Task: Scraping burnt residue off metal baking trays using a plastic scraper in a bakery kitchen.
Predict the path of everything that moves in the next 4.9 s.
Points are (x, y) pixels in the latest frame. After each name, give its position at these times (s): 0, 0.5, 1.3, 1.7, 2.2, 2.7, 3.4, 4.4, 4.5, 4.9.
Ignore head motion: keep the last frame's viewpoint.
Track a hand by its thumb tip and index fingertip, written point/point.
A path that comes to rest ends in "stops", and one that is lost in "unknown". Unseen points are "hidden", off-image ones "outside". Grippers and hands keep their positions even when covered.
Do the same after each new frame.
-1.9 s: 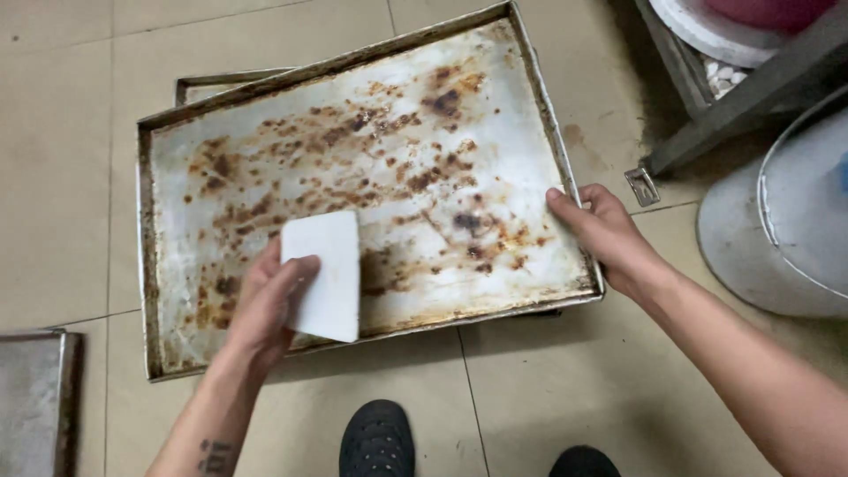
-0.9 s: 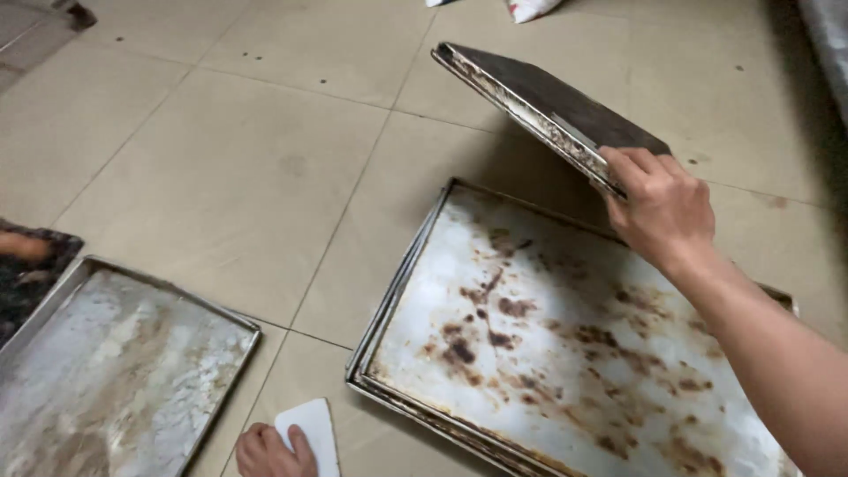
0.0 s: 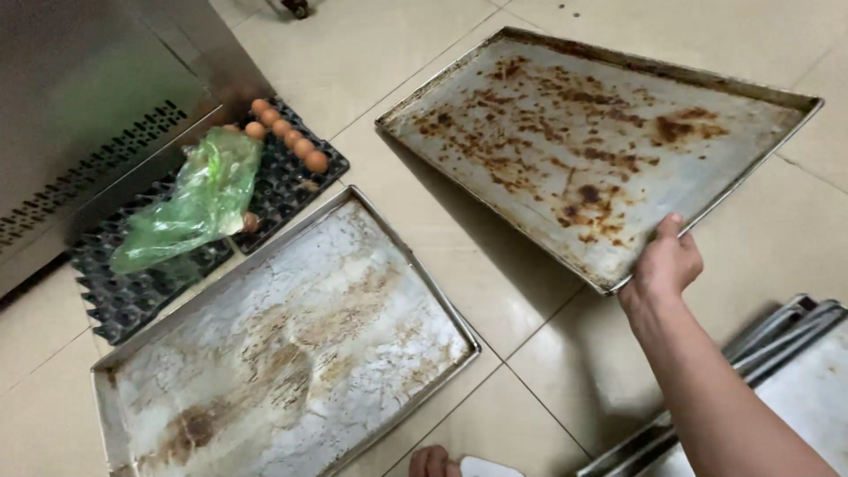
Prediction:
white plastic scraper: (488, 470) (483, 476) outside outside outside outside outside outside outside outside
heavily burnt metal baking tray: (576, 143) (488, 148) (488, 148) (488, 148) (488, 148) (488, 148) hidden hidden hidden hidden
metal baking tray with brown streaks: (795, 417) (795, 417) (795, 417) outside outside (593, 265) (485, 167) stops
left hand: (463, 458)/(444, 457) (465, 468)/(442, 460) (455, 427)/(426, 423) (458, 421)/(431, 410) outside/(442, 470) outside outside (542, 470)/(537, 444) outside/(596, 471) outside
right hand: (674, 209)/(658, 209) (621, 205)/(654, 206) outside outside outside (784, 450)/(784, 418) (673, 337)/(655, 308) outside outside outside

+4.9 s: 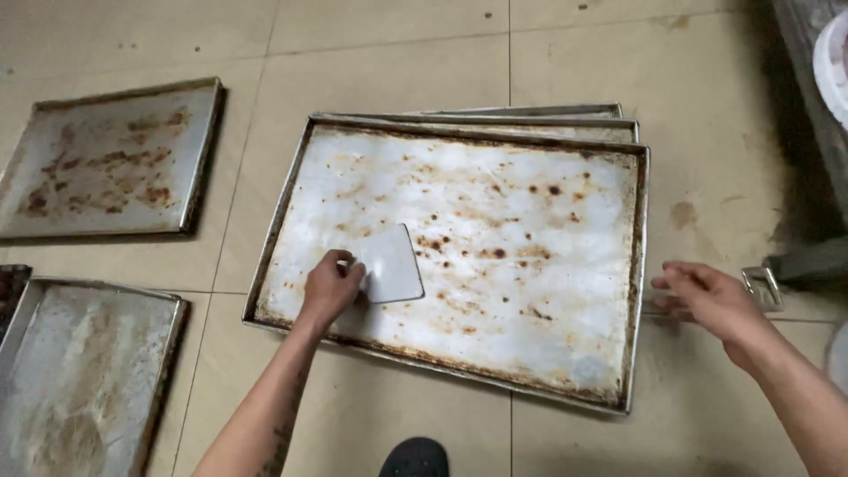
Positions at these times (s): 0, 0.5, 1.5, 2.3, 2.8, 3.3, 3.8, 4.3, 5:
white plastic scraper: (387, 264) (365, 251) hidden hidden hidden hidden hidden hidden hidden
left hand: (360, 270)/(350, 261) (20, 396)/(21, 408) unknown
right hand: (670, 276)/(663, 273) outside/(847, 117) unknown

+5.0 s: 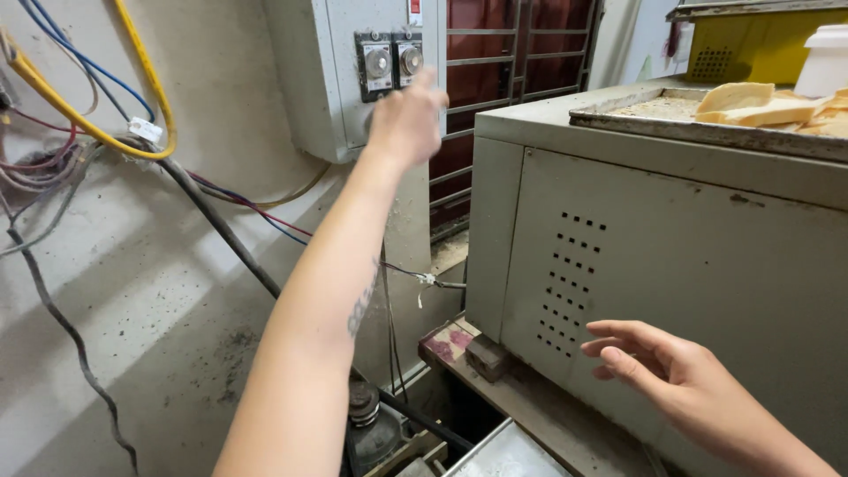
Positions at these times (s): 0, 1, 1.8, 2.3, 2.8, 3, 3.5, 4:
left hand: (417, 120)/(438, 106) (411, 117)/(432, 92) (436, 226)/(461, 203) outside outside outside outside outside
right hand: (611, 355)/(595, 334) (652, 397)/(633, 377) (680, 431)/(658, 406) outside outside outside outside outside

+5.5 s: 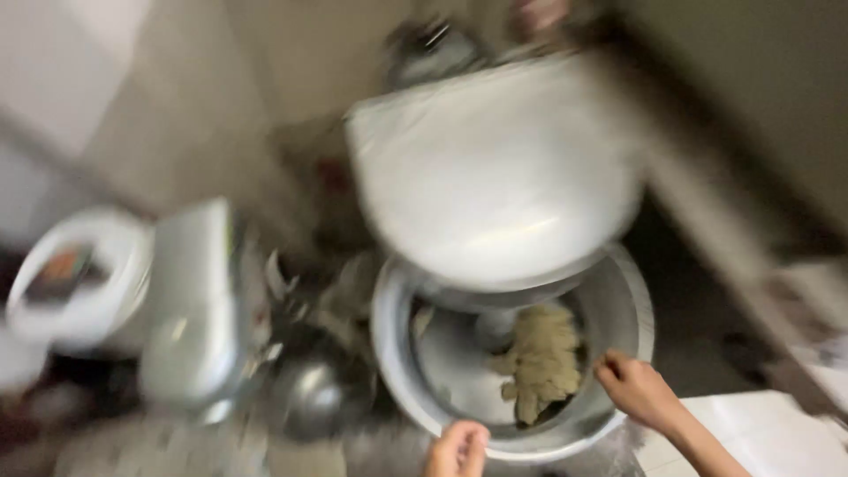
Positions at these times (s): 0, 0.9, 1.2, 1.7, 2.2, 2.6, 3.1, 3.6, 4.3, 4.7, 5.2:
left hand: (481, 432)/(480, 429) outside unknown

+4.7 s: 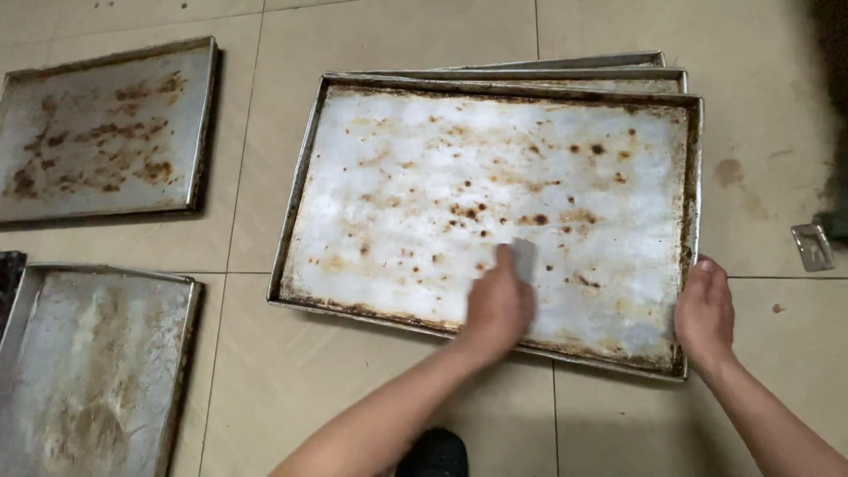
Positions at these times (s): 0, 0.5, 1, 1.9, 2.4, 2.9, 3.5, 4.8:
white plastic scraper: (522, 269) (297, 223) (543, 209) (440, 123) (568, 144) (390, 106) (673, 155) (602, 260)
lightly spotted metal baking tray: (490, 219) (495, 218) (497, 219) (509, 207) (513, 197) (555, 185) (636, 174) (732, 228)
left hand: (516, 286)/(501, 257) (316, 213)/(291, 198) (521, 232)/(524, 190) (438, 146)/(432, 121) (549, 151)/(545, 129) (389, 123)/(382, 102) (647, 157)/(672, 145) (583, 286)/(582, 258)
right hand: (705, 264)/(705, 262) (699, 263)/(698, 259) (698, 266)/(696, 261) (700, 266)/(694, 261) (701, 266)/(695, 260) (693, 268)/(689, 258) (695, 271)/(689, 258) (685, 270)/(678, 278)

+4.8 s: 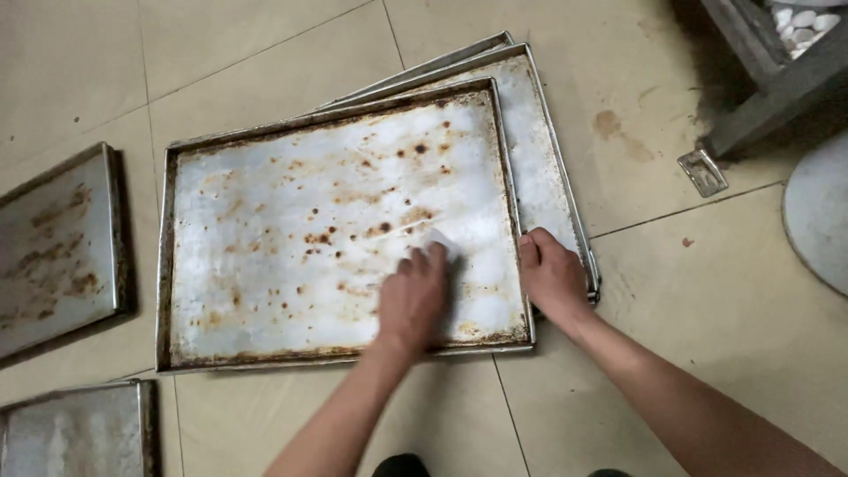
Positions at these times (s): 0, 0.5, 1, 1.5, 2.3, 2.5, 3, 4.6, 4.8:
white plastic scraper: (440, 252) (317, 294) (494, 279) (492, 270) outside outside outside (256, 280) (181, 369)
lightly spotted metal baking tray: (338, 232) (347, 236) (352, 247) (660, 211) (660, 211) (660, 211) (660, 211) (331, 287) (317, 296)
left hand: (436, 280)/(428, 254) (333, 291)/(306, 269) (498, 291)/(477, 277) (486, 260)/(484, 241) outside outside outside (258, 266)/(248, 254) (174, 354)/(166, 343)
right hand: (526, 240)/(527, 247) (524, 264)/(528, 275) (524, 274)/(525, 285) (549, 258)/(533, 270) outside outside (784, 268)/(760, 258) (521, 279)/(517, 273) (521, 276)/(536, 269)

